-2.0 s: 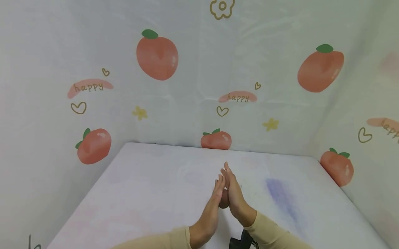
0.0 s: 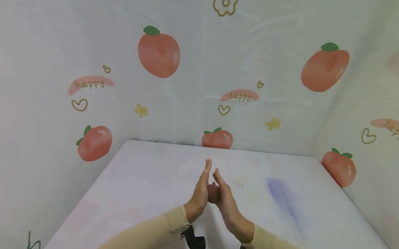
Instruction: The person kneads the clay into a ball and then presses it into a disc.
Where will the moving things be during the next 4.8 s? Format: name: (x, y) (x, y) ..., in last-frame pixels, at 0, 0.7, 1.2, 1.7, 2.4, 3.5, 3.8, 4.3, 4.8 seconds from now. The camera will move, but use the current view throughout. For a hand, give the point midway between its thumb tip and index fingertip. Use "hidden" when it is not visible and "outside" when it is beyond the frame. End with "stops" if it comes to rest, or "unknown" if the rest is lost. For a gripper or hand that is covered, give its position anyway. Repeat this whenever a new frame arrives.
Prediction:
brown clay ball: (213, 193) (219, 194) (220, 195) (216, 194) (223, 196) (225, 193) (212, 194) (217, 195) (214, 192)
left hand: (209, 166) (213, 173) (212, 174) (211, 168) (215, 175) (217, 177) (209, 168) (210, 171) (208, 171)
right hand: (217, 171) (222, 166) (222, 165) (219, 172) (224, 167) (226, 164) (214, 176) (217, 171) (218, 170)

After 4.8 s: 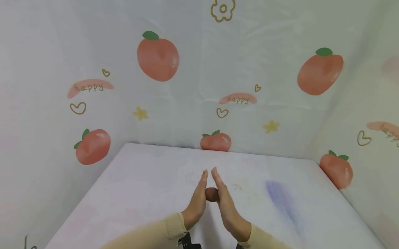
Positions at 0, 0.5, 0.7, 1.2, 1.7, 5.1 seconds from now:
brown clay ball: (212, 194) (211, 192) (221, 192) (217, 191) (213, 191) (221, 196)
left hand: (206, 173) (210, 169) (213, 178) (210, 176) unknown

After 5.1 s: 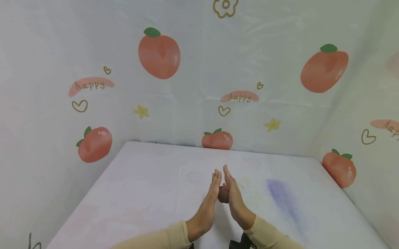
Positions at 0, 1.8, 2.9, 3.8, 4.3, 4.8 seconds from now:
brown clay ball: (223, 194) (213, 194) (217, 195) (212, 196) stops
left hand: (216, 178) (207, 171) (211, 174) (208, 170) stops

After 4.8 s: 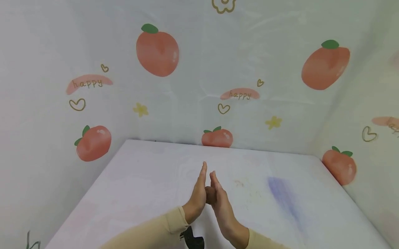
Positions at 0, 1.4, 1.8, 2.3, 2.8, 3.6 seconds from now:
brown clay ball: (210, 196) (212, 196) (211, 198) (213, 198) (214, 199) (222, 200)
left hand: (205, 169) (206, 170) (205, 168) (207, 169) (208, 170) (214, 180)
right hand: (215, 173) (215, 171) (215, 175) (215, 174) (217, 173) (227, 161)

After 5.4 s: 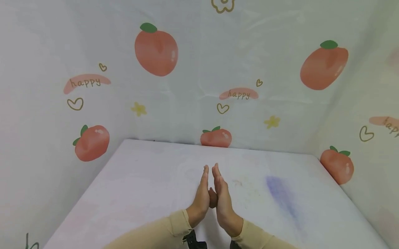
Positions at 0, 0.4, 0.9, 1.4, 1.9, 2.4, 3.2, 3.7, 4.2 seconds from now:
brown clay ball: (213, 199) (211, 198) (212, 199) (211, 202) (214, 199) (215, 196) (223, 193) (218, 193) (213, 196)
left hand: (206, 171) (205, 172) (207, 172) (204, 170) (208, 171) (212, 172) (215, 178) (210, 173) (208, 174)
right hand: (218, 168) (218, 166) (220, 166) (214, 178) (215, 180) (215, 179) (221, 171) (215, 173) (216, 175)

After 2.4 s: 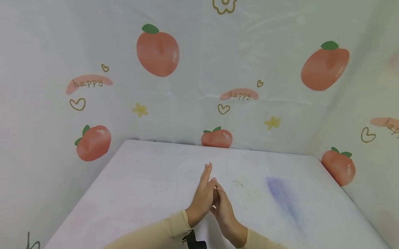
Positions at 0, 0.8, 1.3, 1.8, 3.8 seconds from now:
right hand: (216, 180) (221, 171) (216, 173) (217, 175) (219, 177)

